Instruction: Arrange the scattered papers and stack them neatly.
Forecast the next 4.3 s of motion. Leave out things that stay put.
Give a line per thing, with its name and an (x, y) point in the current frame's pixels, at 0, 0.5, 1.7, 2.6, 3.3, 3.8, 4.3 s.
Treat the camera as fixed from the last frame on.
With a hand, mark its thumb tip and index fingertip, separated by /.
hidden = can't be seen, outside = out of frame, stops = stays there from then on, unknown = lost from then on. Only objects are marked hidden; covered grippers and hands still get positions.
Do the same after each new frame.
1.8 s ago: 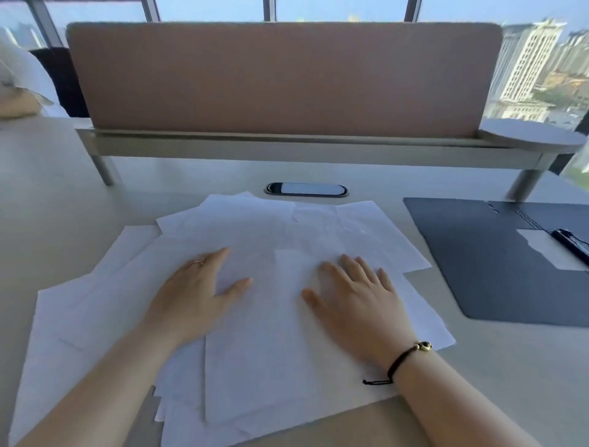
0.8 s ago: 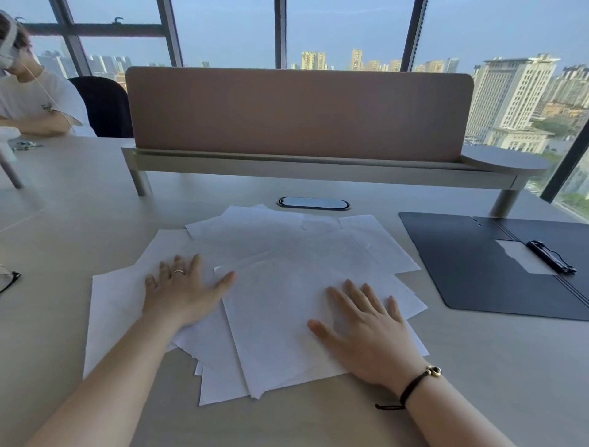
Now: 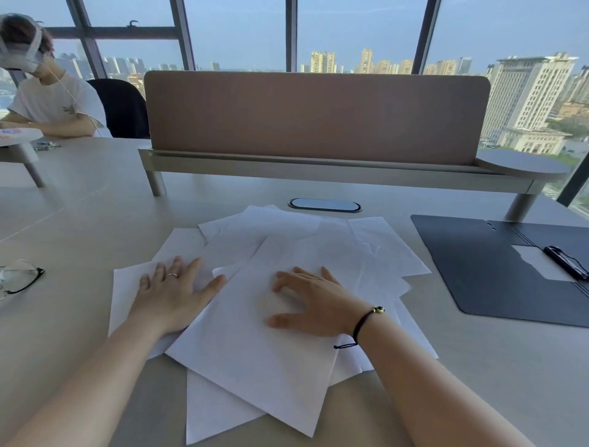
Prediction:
white paper sheets: (271, 309) (275, 304) (287, 313) (281, 313) (289, 320) (286, 324) (288, 334)
left hand: (220, 278)/(199, 256) (213, 263)/(181, 265) (212, 270)/(189, 249) (234, 278)/(218, 256) (231, 272)/(201, 252) (229, 272)/(215, 260) (239, 280)/(221, 257)
right hand: (269, 320)/(275, 292) (319, 318)/(345, 277) (339, 317)/(372, 278) (351, 272)/(383, 251) (356, 308)/(384, 276) (358, 296)/(378, 267) (347, 324)/(393, 289)

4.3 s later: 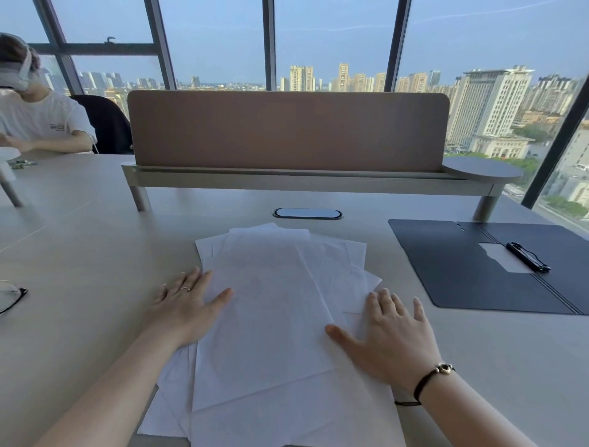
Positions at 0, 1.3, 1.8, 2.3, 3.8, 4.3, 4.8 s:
white paper sheets: (276, 336) (292, 313) (281, 302) (275, 285) (301, 193) (308, 188) (299, 219)
left hand: (227, 288)/(208, 268) (229, 267)/(220, 262) (228, 268)/(229, 255) (224, 265)/(224, 247) (229, 157)/(236, 147) (242, 149)/(240, 144) (243, 161)/(246, 162)
right hand: (331, 323)/(372, 288) (357, 287)/(353, 274) (358, 269)/(375, 277) (331, 252)/(351, 242) (348, 182)/(343, 181) (354, 169)/(351, 164) (345, 190)/(340, 190)

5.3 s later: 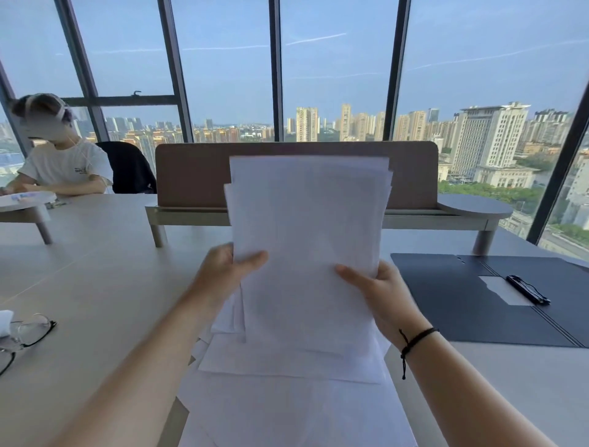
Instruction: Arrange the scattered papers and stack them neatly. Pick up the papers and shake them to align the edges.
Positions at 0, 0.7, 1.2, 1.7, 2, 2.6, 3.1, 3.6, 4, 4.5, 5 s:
white paper sheets: (306, 267) (295, 270) (271, 313) (262, 319) (265, 319) (269, 330) (270, 336) (267, 332) (266, 333) (279, 313) (283, 323)
left hand: (271, 253)/(270, 248) (269, 285)/(269, 283) (215, 287)/(219, 284) (202, 280)/(191, 289) (205, 277)/(208, 279) (214, 279)/(218, 280) (204, 277)/(207, 278) (201, 273)/(202, 273) (215, 279)/(221, 278) (210, 274)/(217, 273) (240, 299)/(245, 298)
right hand: (337, 270)/(335, 265) (320, 303)/(317, 293) (320, 321)/(335, 305) (289, 337)/(322, 333) (304, 299)/(325, 281) (298, 325)/(337, 304) (339, 319)/(343, 319) (332, 328)/(331, 331) (302, 345)/(314, 312) (339, 313)/(342, 289) (334, 319)/(331, 308)

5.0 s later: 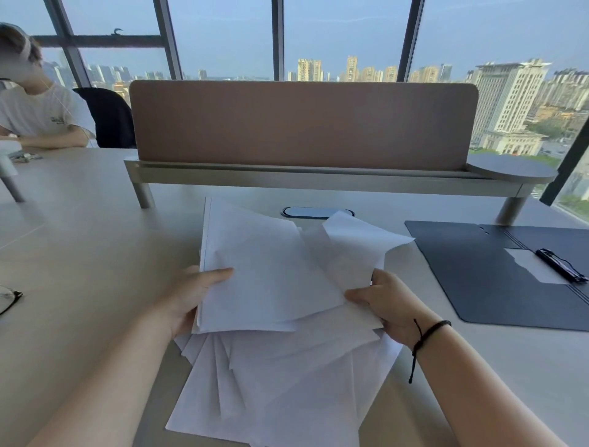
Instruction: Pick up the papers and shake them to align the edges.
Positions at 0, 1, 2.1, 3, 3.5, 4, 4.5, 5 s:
white paper sheets: (285, 300) (285, 278) (274, 282) (285, 285) (281, 270) (292, 261) (295, 237) (295, 237)
left hand: (234, 272)/(240, 270) (232, 267)/(234, 259) (220, 271)/(232, 265) (235, 286)/(245, 259) (223, 254)/(233, 231) (253, 168)/(247, 142) (229, 147)/(224, 128) (263, 274)/(267, 250)
right hand: (345, 296)/(341, 283) (335, 297)/(323, 273) (354, 288)/(337, 286) (369, 231)/(349, 232) (353, 208)/(334, 226) (334, 193)/(342, 172) (346, 238)/(345, 229) (329, 270)/(332, 253)

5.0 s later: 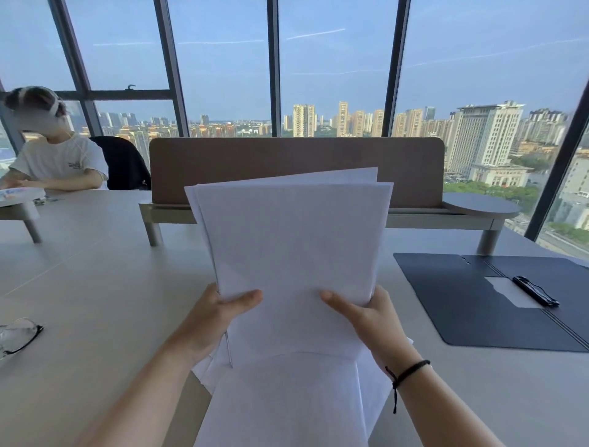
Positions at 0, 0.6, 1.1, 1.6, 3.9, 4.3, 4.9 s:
white paper sheets: (293, 269) (288, 264) (260, 292) (273, 309) (268, 335) (273, 326) (274, 328)
left hand: (267, 300)/(269, 281) (263, 289)/(263, 281) (224, 288)/(232, 290) (236, 296)/(244, 300) unknown
right hand: (322, 297)/(325, 282) (326, 275)/(329, 289) (327, 306)/(354, 292) (325, 324)/(325, 324) (358, 344)/(360, 310) (342, 310)/(346, 320) (341, 319)/(331, 317)

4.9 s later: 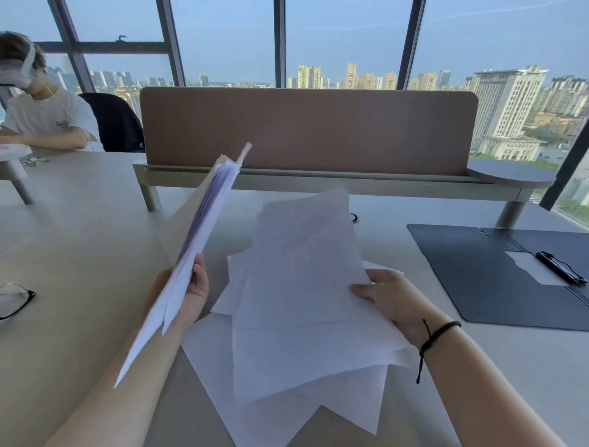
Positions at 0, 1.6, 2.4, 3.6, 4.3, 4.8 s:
white paper sheets: (281, 300) (288, 289) (286, 300) (322, 181) (344, 110) (337, 186)
left hand: (183, 261)/(191, 246) (218, 262)/(226, 269) (236, 269)/(238, 263) (268, 164)/(263, 165) (261, 98)/(242, 145) (268, 161)/(250, 218)
right hand: (353, 292)/(342, 289) (366, 275)/(370, 286) (350, 298)/(336, 296) (401, 180)/(396, 169) (431, 131)/(424, 120) (416, 163)/(404, 154)

